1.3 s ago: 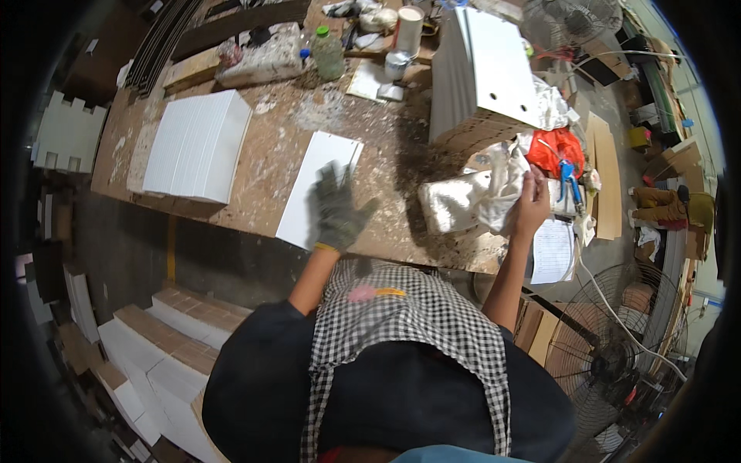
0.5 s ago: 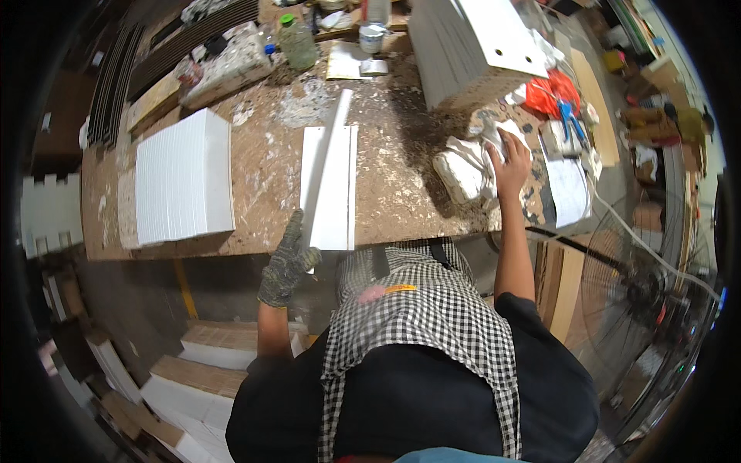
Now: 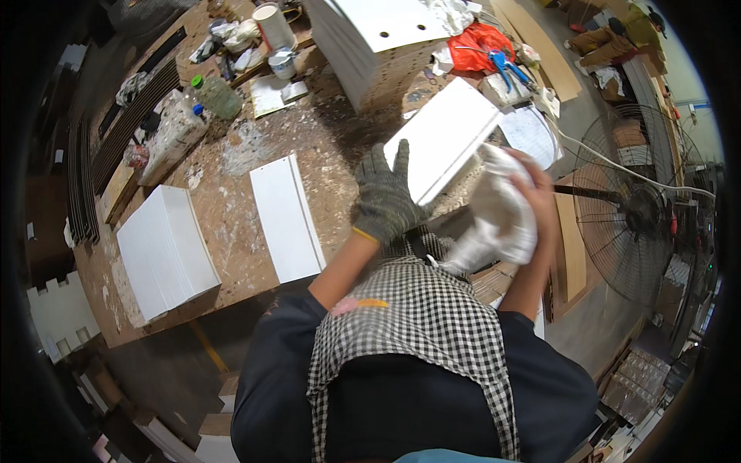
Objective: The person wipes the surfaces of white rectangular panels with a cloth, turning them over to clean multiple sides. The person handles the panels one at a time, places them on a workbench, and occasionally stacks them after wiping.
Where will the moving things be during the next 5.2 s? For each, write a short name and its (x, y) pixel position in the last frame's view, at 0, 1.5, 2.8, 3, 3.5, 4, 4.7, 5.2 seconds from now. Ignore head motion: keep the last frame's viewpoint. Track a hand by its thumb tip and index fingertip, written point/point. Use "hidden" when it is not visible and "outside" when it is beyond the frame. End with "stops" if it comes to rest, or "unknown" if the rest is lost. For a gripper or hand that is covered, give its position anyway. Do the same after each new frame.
white wiping cloth: (500, 214) (477, 185) (479, 108) (532, 127) (403, 178) (421, 129) (452, 179) (473, 106)
white rectangular panel: (442, 139) (423, 135) (442, 145) (436, 143) (423, 140) (419, 148) (419, 134) (434, 130)
left hand: (429, 202)/(393, 145) (390, 188)/(381, 178) (403, 191)/(399, 168) (413, 202)/(424, 183) (373, 185)/(377, 176) (379, 186)/(380, 180) (387, 180)/(381, 174) (401, 192)/(387, 175)
right hand: (507, 177)/(505, 151) (507, 160)/(514, 142) (491, 88)/(491, 78) (549, 96)/(542, 94) (399, 182)/(389, 152) (415, 111)/(415, 97) (478, 161)/(468, 131) (488, 81)/(484, 79)

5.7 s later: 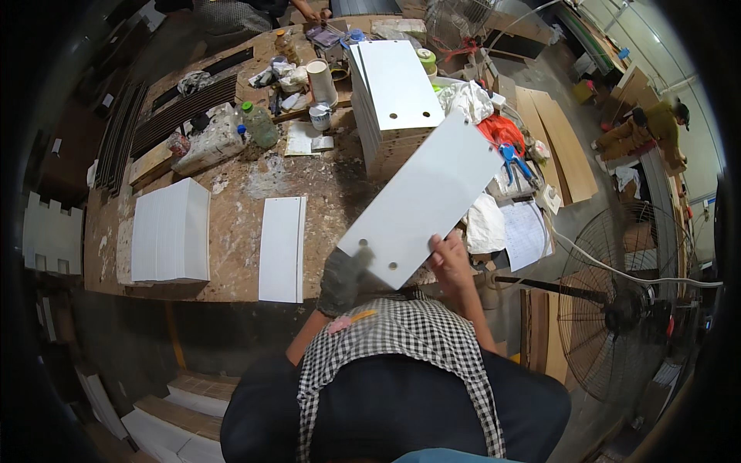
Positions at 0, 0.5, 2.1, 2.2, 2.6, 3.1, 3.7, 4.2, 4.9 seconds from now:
white wiping cloth: (484, 223) (484, 223) (416, 210) (440, 195) (445, 183) (435, 276) (501, 186) (403, 238) (378, 249)
white rectangular panel: (423, 199) (423, 84) (414, 100) stops
white rectangular panel: (282, 249) (285, 246) (426, 212) (420, 214) (409, 222) (417, 216) (442, 224) (428, 218) (418, 221)
left hand: (367, 256)/(365, 242) (311, 292)/(270, 275) (409, 256)/(386, 212) (408, 260)/(384, 211) (346, 237)/(360, 235) (367, 229)/(372, 226) (390, 263)/(392, 246) (388, 272)/(390, 263) (352, 244)/(368, 243)
right hand: (433, 235)/(425, 225) (443, 81)/(445, 88) (406, 220)/(415, 207) (425, 199)/(437, 192) (443, 176)/(455, 160) (448, 265)/(441, 256) (510, 188)/(511, 183) (404, 243)/(404, 224) (377, 263)/(371, 239)

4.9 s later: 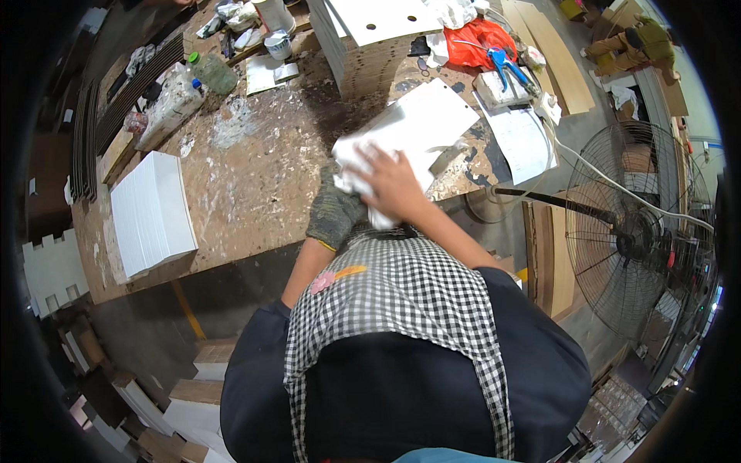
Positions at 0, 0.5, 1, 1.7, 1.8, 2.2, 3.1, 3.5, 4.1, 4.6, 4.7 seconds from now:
white wiping cloth: (365, 174) (454, 153) (370, 153) (507, 139) (405, 157) (476, 132) stops
white rectangular panel: (408, 137) (407, 135) (435, 126) (403, 134) (409, 122) (399, 143) (402, 9) (386, 6) outside stops
left hand: (336, 172)/(354, 168) (362, 162)/(362, 160) (368, 175)/(357, 161) (356, 178)/(364, 176) (351, 175)/(362, 173) (348, 189)/(349, 173) (359, 135)/(333, 94) (380, 73)/(359, 49) (359, 59)/(352, 37) outside outside
right hand: (366, 189)/(356, 163) (455, 154)/(448, 130) (389, 173)/(386, 144) (520, 140)/(516, 124) (428, 168)/(424, 149) (483, 108)/(490, 104) outside (473, 46)/(455, 25) outside outside outside

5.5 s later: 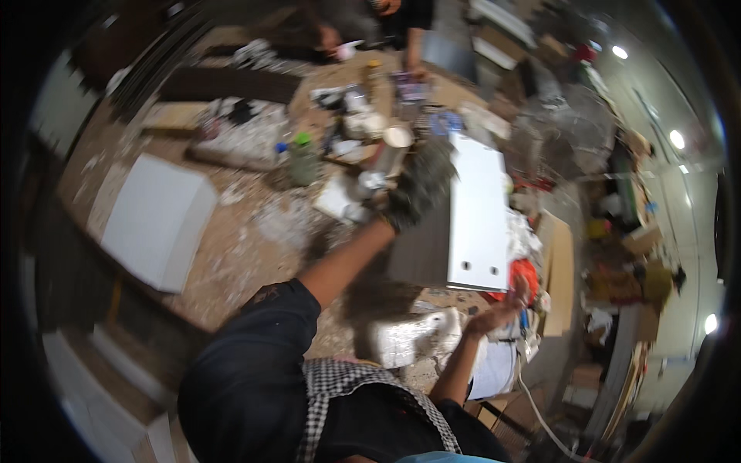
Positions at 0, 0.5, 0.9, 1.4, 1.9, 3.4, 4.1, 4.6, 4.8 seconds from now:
white wiping cloth: (498, 341) (498, 341) (498, 341) (498, 341) (498, 341) (389, 360) (363, 394) (370, 374) (406, 392)
white rectangular panel: hidden hidden hidden hidden (270, 289) (427, 324) (416, 327) (415, 321) (418, 330)
small bunch of white panels: hidden hidden (200, 222) (187, 215) (277, 293) (285, 317) stops
left hand: (436, 184)/(452, 165) (199, 244)/(171, 224) (200, 252)/(180, 232) (188, 237)/(171, 224) (243, 295)/(252, 293) (380, 353)/(382, 317) (342, 328)/(352, 328) (364, 342)/(363, 339) (372, 350)/(371, 339)
right hand: (523, 307)/(519, 279) (422, 334)/(428, 322) (419, 336)/(425, 324) (412, 335)/(418, 324) (448, 340)/(459, 332) (384, 358)/(403, 334) (358, 397)/(348, 386) (361, 379)/(369, 361) (420, 396)/(427, 374)

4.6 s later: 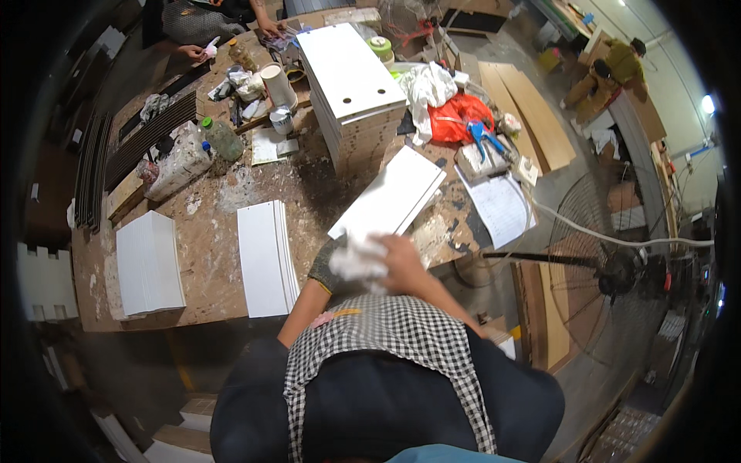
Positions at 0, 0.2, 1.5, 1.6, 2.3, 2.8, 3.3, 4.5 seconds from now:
white wiping cloth: (359, 259) (390, 252) (395, 251) (426, 191) (484, 185) (371, 278) (413, 255) (392, 238)
white rectangular panel: (389, 199) (381, 197) (382, 217) (379, 219) (384, 218) (386, 214) (386, 215) (391, 211)
left hand: (357, 245)/(357, 244) (350, 239)/(349, 232) (316, 240)/(336, 242) (323, 242)/(336, 243) (329, 240)/(341, 239) (325, 230)/(337, 228) (321, 225)/(333, 224) (328, 234)/(326, 219)
right hand: (368, 277)/(362, 254) (416, 253)/(408, 227) (397, 247)/(385, 231) (419, 199)/(417, 186) (494, 172)/(484, 175) (386, 288)/(373, 278) (421, 256)/(413, 243) (368, 232)/(341, 222)

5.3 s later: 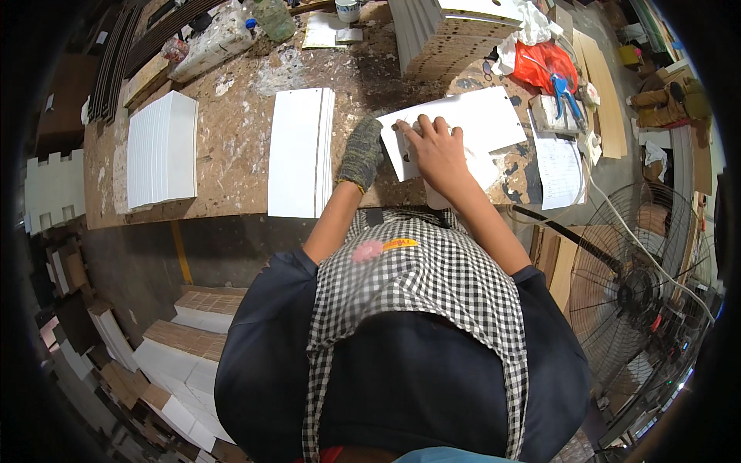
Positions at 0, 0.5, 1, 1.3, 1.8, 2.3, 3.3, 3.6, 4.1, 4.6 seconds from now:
white wiping cloth: (454, 168) (454, 168) (434, 171) (530, 132) (435, 138) (521, 142) (516, 159) (516, 159) (522, 140) (504, 170)
white rectangular panel: (452, 132) (452, 131) (450, 129) (450, 127) (481, 122) (437, 122) outside outside stops
white rectangular panel: (296, 153) (296, 153) (296, 153) (296, 153) (296, 153) (296, 153) (299, 146) (295, 143) (420, 136) (467, 124)
left hand: (380, 129)/(375, 118) (383, 138)/(373, 118) (376, 136)/(373, 120) (379, 127)/(381, 119) (410, 165)/(398, 144) (384, 141)/(377, 131) (331, 195)/(283, 164) (317, 191)/(272, 161) (393, 199)/(374, 138) (443, 176)/(421, 115)
right hand: (421, 145)/(397, 123) (418, 145)/(395, 123) (413, 159)/(400, 137) (533, 118)/(534, 114) (433, 139)/(435, 122) (500, 140)/(507, 149) outside (460, 30)/outside (502, 158)/(509, 141) (508, 165)/(503, 138)

